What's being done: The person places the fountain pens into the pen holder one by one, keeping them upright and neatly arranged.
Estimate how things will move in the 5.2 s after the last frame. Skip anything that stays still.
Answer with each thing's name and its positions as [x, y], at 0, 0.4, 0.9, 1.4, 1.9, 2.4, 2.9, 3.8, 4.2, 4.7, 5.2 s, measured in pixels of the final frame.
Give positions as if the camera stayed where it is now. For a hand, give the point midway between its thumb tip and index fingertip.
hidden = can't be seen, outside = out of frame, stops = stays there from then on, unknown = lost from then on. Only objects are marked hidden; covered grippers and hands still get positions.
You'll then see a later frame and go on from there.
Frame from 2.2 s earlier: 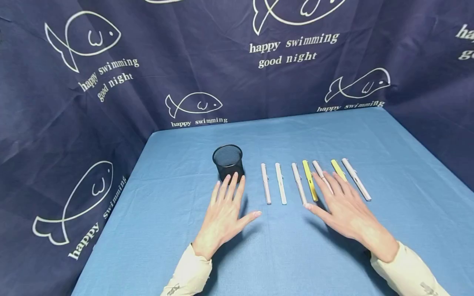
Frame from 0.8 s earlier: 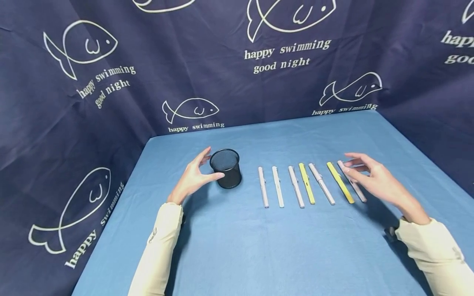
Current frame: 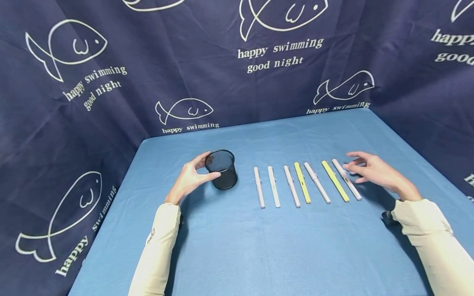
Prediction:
pale pink fountain pen: [347, 179] [347, 179] [347, 179] [345, 179] [346, 179] [344, 175] [337, 165] [323, 156] [317, 154] [308, 153] [299, 152]
right hand: [351, 161] [347, 162] [344, 165] [343, 167] [344, 166] [343, 160] [339, 150] [327, 140] [322, 137] [313, 136] [304, 136]

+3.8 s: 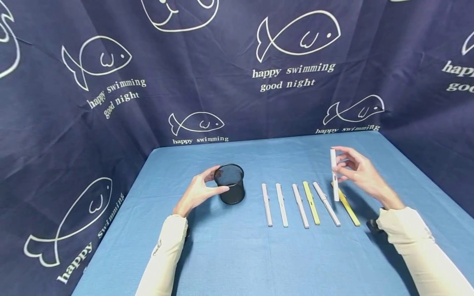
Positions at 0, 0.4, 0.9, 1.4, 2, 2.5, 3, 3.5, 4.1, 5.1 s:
pale pink fountain pen: [335, 175] [330, 172] [321, 171] [312, 169] [300, 168] [291, 168] [281, 168] [270, 168] [259, 167] [244, 159]
right hand: [337, 159] [333, 156] [324, 154] [315, 153] [304, 152] [295, 152] [285, 152] [274, 152] [264, 150] [251, 143]

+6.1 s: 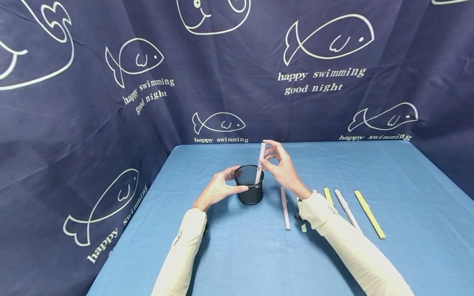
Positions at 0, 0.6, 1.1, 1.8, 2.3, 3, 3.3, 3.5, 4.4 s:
pale pink fountain pen: [260, 165] [251, 180] stops
right hand: [267, 151] [266, 153] [277, 153] [301, 156] [319, 158] [336, 163] [345, 164] [348, 166] [367, 176]

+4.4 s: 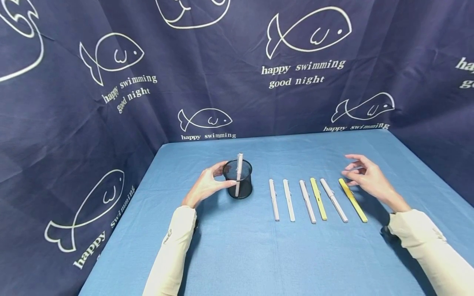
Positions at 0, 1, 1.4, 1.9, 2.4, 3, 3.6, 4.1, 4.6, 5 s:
yellow fountain pen: [353, 200] [353, 200] [353, 200] [353, 200] [352, 200] [353, 200] [350, 189] [342, 176] [334, 169] [325, 167]
right hand: [349, 165] [354, 174] [355, 179] [351, 183] [349, 185] [353, 185] [351, 173] [345, 160] [339, 154] [329, 152]

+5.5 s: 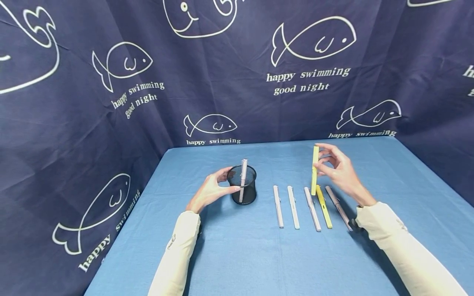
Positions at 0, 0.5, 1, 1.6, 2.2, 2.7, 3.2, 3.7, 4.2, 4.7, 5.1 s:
yellow fountain pen: [315, 170] [298, 168] [284, 167] [271, 165] [263, 160] [258, 157] [254, 165] [243, 180] stops
right hand: [320, 155] [303, 152] [289, 151] [277, 150] [270, 145] [267, 143] [260, 150] [262, 151] [271, 153] [286, 153] [298, 154]

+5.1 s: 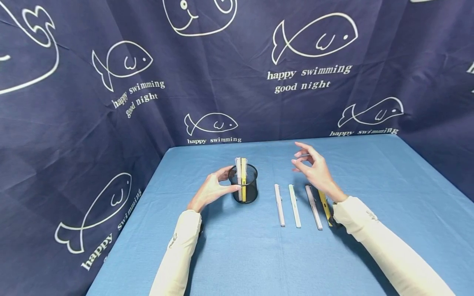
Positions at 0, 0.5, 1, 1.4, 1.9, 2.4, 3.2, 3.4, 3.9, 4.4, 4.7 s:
right hand: [299, 152] [313, 154] [324, 157] [332, 159] [341, 163] [346, 171] [345, 184] [344, 186] [341, 187] [338, 190] [337, 191]

